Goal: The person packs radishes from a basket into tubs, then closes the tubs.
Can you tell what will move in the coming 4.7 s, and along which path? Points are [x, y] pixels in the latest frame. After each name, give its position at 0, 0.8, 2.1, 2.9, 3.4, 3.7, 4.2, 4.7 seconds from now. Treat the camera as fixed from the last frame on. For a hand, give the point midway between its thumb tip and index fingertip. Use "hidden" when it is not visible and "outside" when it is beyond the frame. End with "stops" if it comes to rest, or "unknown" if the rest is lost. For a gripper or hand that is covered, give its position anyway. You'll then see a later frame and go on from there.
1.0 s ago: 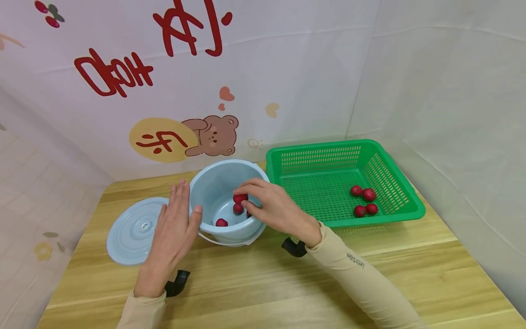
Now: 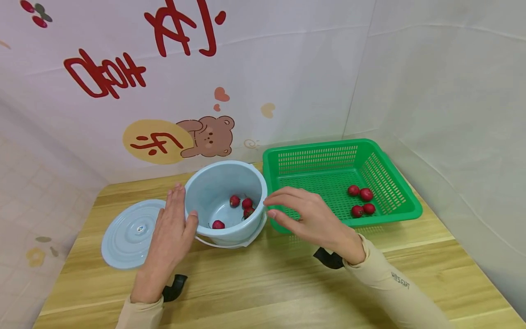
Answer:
right hand: [267, 212] [323, 200] [356, 194] [353, 205] [353, 209] [354, 211] [355, 213] [356, 206]

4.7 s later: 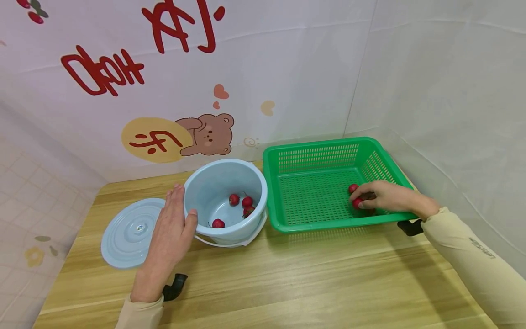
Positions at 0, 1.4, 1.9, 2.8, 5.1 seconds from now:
red radish: [358, 203] [364, 192] [355, 190] [320, 185] [238, 200]
right hand: [357, 205] [366, 191] [359, 193] [323, 189] [235, 205]

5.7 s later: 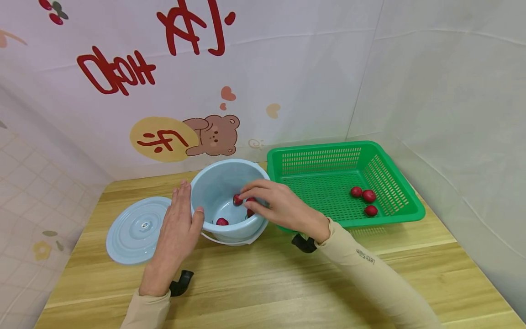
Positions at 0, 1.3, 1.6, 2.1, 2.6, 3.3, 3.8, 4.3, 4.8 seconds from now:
red radish: [371, 211] [371, 211] [371, 211] [371, 211] [371, 211] [366, 211] [362, 211] [355, 215] [359, 215]
right hand: [244, 206] [336, 204] [351, 200] [361, 200] [360, 202] [359, 205] [361, 204] [357, 208] [356, 214]

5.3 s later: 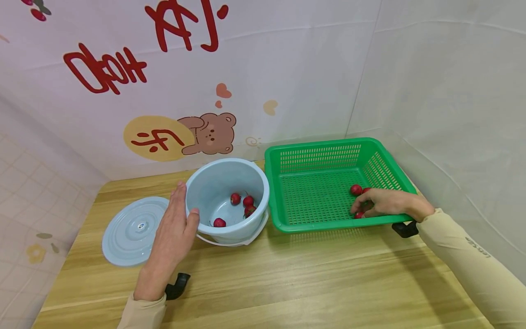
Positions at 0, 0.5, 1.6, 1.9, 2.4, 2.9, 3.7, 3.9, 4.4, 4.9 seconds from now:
red radish: [359, 215] [359, 210] [353, 199] [347, 197] [339, 195] [325, 189] [284, 186] [274, 185] [253, 189] [238, 195]
right hand: [359, 218] [358, 212] [356, 200] [351, 198] [342, 196] [330, 191] [288, 189] [278, 189] [255, 193] [238, 198]

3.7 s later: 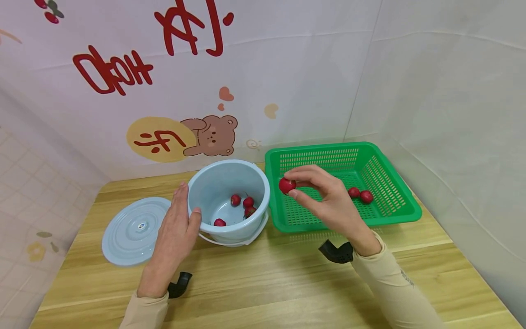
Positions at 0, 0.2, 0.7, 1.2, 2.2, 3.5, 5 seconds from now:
red radish: [288, 186] [278, 185] [259, 189] [243, 194] [224, 212] stops
right hand: [290, 189] [280, 189] [258, 193] [241, 198] [251, 205] [338, 177] [345, 183]

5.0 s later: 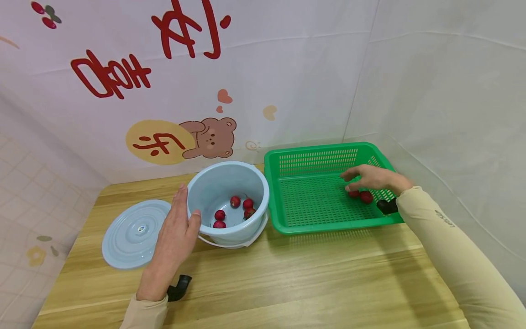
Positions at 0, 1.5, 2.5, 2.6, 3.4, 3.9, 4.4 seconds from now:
red radish: [353, 192] [352, 192] [349, 174] [350, 172] [340, 167] [330, 168] [315, 176]
right hand: [345, 184] [353, 193] [350, 175] [349, 173] [341, 168] [331, 169] [315, 179]

